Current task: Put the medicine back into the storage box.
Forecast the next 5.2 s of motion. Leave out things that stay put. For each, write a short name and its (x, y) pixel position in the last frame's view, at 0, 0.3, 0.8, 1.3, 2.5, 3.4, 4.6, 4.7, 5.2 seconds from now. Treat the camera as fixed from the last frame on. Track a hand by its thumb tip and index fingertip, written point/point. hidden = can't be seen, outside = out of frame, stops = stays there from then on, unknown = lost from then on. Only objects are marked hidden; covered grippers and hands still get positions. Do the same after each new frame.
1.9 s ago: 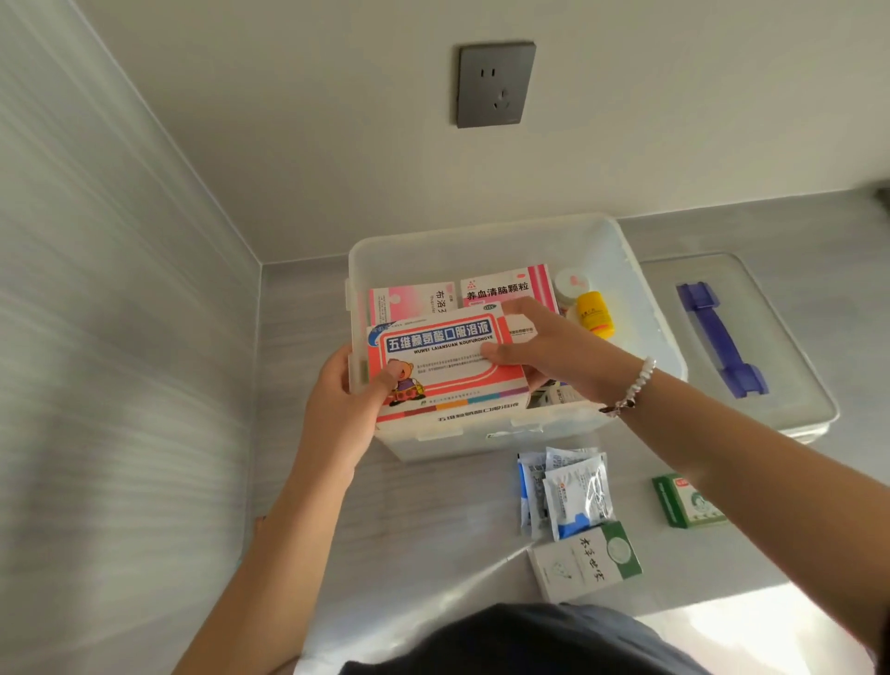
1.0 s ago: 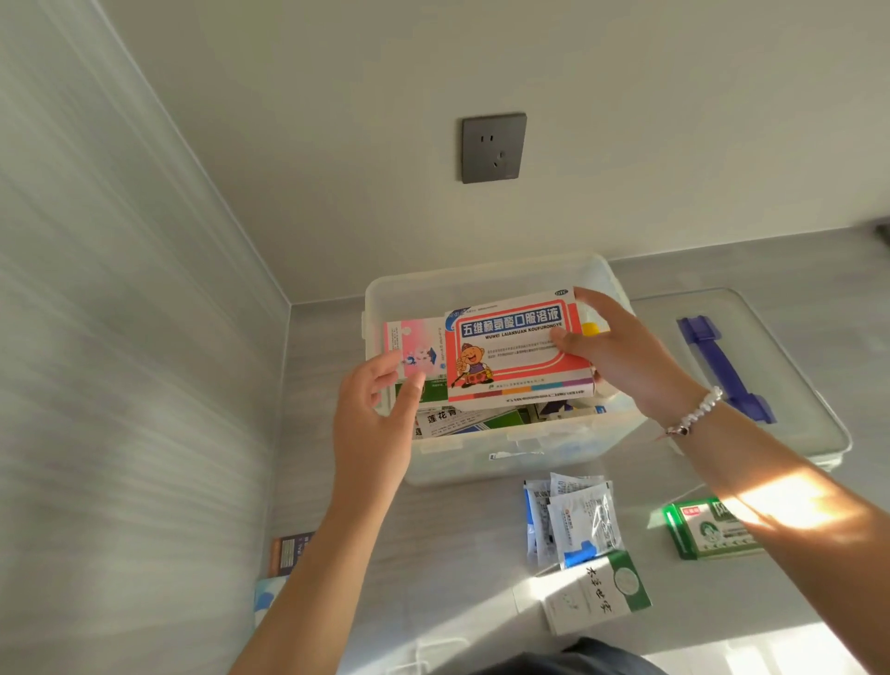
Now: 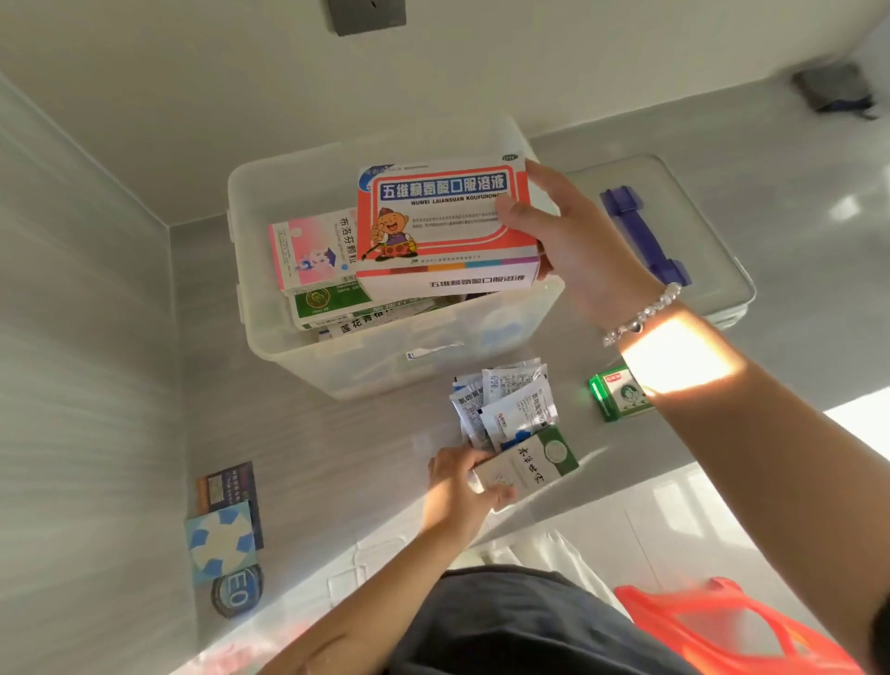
orange and white medicine box with cartoon: (445, 223) (446, 232) (440, 221) (464, 108) (396, 209) (338, 275) (379, 283) stops
small white and green medicine box: (526, 468) (506, 479) (455, 438) (372, 273) (333, 318) hidden hidden hidden hidden
white medicine box with pink stripes: (395, 197) (395, 197) (395, 197) (395, 197) (395, 197) (395, 197) (446, 175) (466, 213) (467, 268)
left hand: (512, 489)/(494, 452) (490, 494)/(478, 468) (426, 443)/(417, 414) (341, 283)/(334, 249) (326, 217)/(338, 215) (364, 289)/(330, 251) (416, 184)/(396, 176) (433, 214)/(410, 211) (439, 258)/(414, 256)
right hand: (497, 202)/(510, 163) (497, 206)/(504, 169) (497, 201)/(503, 168) (521, 123)/(534, 89) (441, 215)/(443, 191) (387, 291)/(393, 291) (467, 184)/(492, 152) (487, 219)/(505, 178) (479, 259)/(469, 230)

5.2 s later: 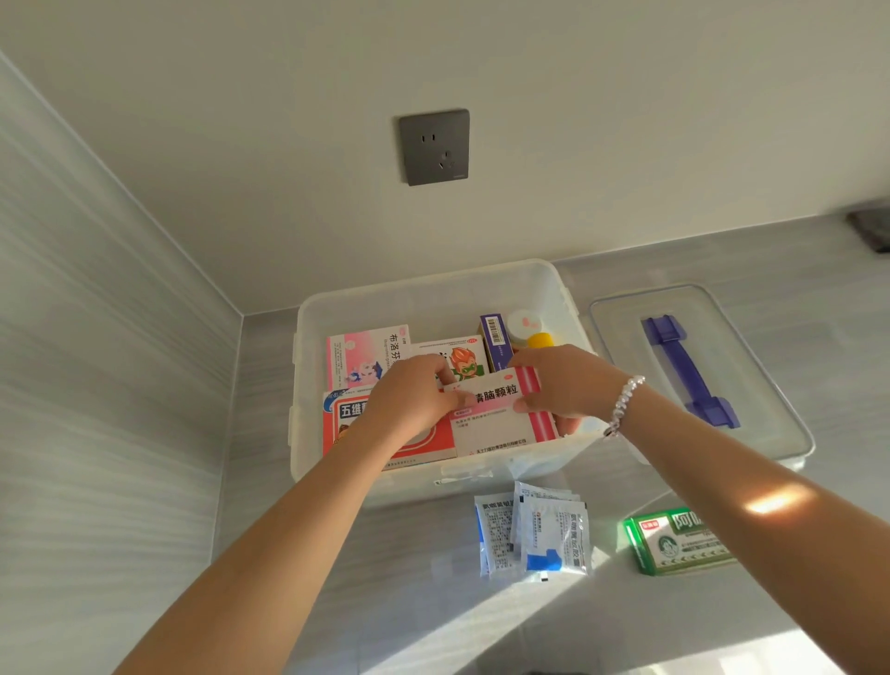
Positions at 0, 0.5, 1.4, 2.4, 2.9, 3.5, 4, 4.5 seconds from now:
white medicine box with pink stripes: (501, 411) (498, 412) (473, 394) (362, 423) stops
bunch of white and blue medicine sachets: (534, 532) (534, 532) (534, 532) (534, 532) (539, 529) (519, 534) (524, 539) (508, 453)
left hand: (475, 393)/(452, 386) (473, 386)/(445, 388) (467, 352)/(448, 355) (463, 435)/(474, 423) (518, 528)/(497, 513) (535, 533)/(508, 522) (528, 539)/(512, 501) (505, 450)/(491, 410)
right hand: (513, 402)/(507, 368) (513, 393)/(505, 368) (487, 365)/(491, 357) (496, 456)/(482, 431) (567, 546)/(586, 512) (526, 547)/(541, 530) (549, 535)/(538, 529) (526, 440)/(525, 441)

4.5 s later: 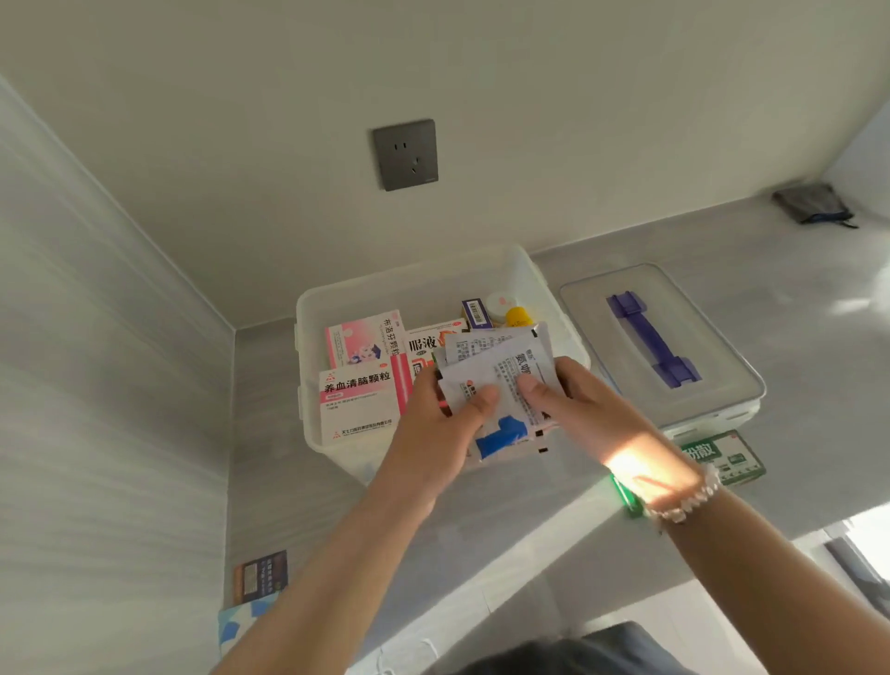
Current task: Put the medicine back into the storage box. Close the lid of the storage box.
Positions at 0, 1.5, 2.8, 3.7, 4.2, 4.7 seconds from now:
bunch of white and blue medicine sachets: (498, 391) (501, 373) (501, 373) (501, 373) hidden hidden
clear lid with purple handle: (654, 341) (654, 341) (653, 338) (633, 220) (460, 299) (420, 333)
left hand: (495, 386)/(480, 358) (515, 331)/(516, 311) (646, 391)/(601, 400) (659, 308)/(595, 289) (426, 368)/(386, 354) (279, 395)/(282, 393)
right hand: (511, 376)/(511, 382) (535, 346)/(526, 321) (731, 388)/(756, 363) (780, 297)/(755, 269) (614, 281)/(593, 276) (523, 268)/(525, 269)

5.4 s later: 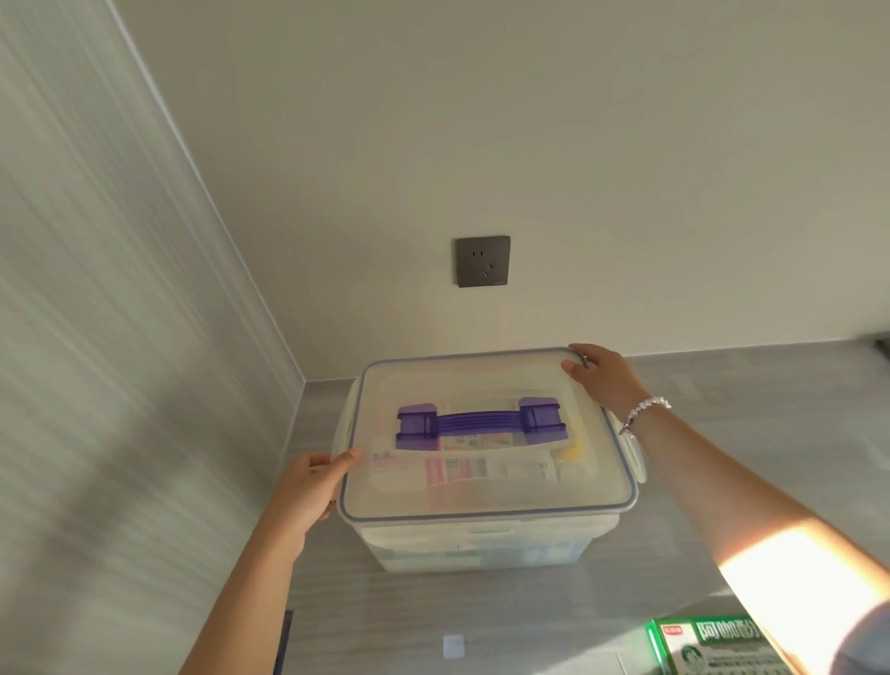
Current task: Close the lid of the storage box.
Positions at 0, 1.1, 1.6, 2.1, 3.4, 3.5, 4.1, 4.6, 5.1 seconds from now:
left hand: (361, 445)/(348, 473) (363, 418)/(374, 425) (378, 415)/(365, 394) (515, 363)/(492, 354) (548, 371)/(509, 369) (545, 369)/(506, 360) (442, 549)/(457, 466) (440, 523)/(441, 466) (446, 518)/(438, 464)
right hand: (563, 361)/(568, 348) (586, 401)/(581, 406) (574, 429)/(595, 411) (530, 532)/(565, 425) (531, 525)/(562, 426) (533, 524)/(562, 428) (500, 531)/(490, 461) (462, 523)/(475, 459) (468, 518)/(477, 456)

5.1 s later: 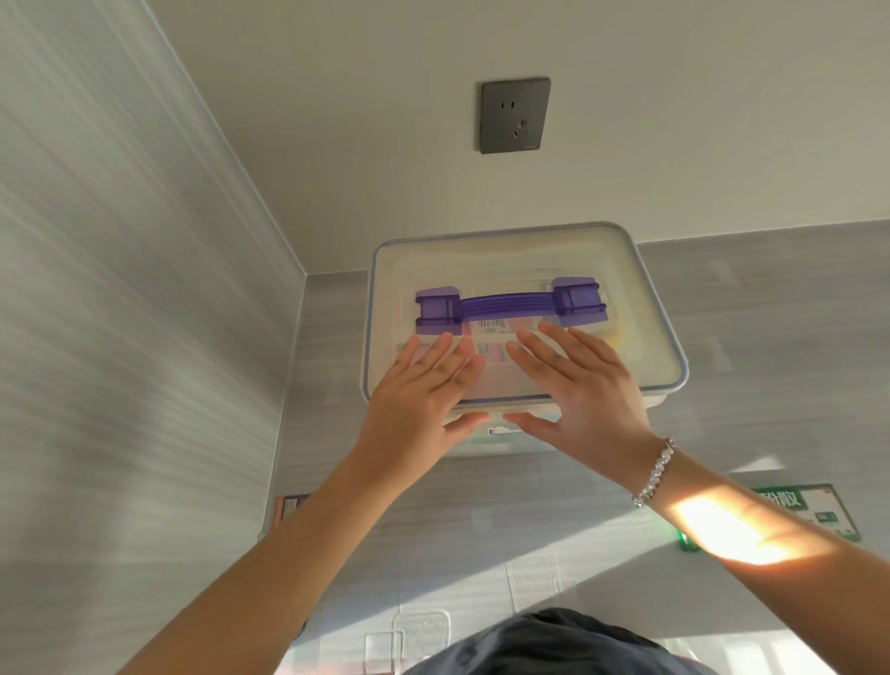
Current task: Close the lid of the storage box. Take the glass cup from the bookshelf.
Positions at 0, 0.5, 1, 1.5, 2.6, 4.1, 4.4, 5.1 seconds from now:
clear lid with purple handle: (513, 308) (514, 309) (513, 309) (518, 311) (477, 306) (511, 303) stops
left hand: (483, 407)/(472, 353) (513, 414)/(493, 356) (562, 404)/(555, 348) (569, 405)/(556, 348) (396, 331)/(364, 299) unknown
right hand: (507, 407)/(517, 343) (570, 399)/(568, 341) (576, 401)/(588, 338) (588, 403)/(581, 331) (568, 328)/(621, 275) unknown

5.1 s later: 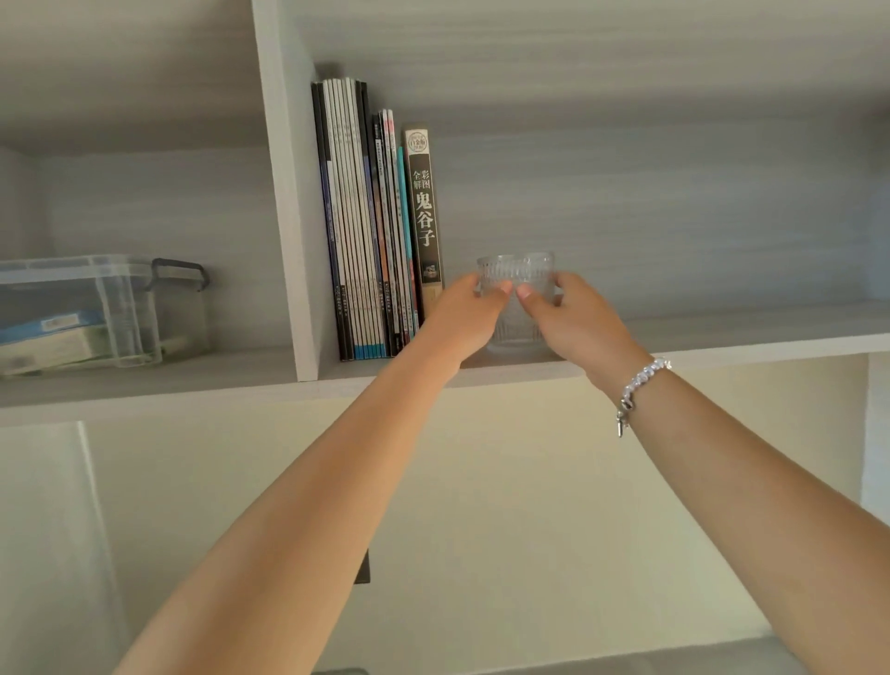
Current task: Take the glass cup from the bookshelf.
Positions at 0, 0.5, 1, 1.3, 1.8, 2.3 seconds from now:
clear ribbed glass cup: (517, 298) (566, 384) outside outside outside outside
left hand: (512, 279)/(505, 280) (565, 366)/(535, 328) outside/(518, 665) outside outside outside
right hand: (515, 280)/(543, 271) (601, 372)/(602, 329) outside outside outside outside

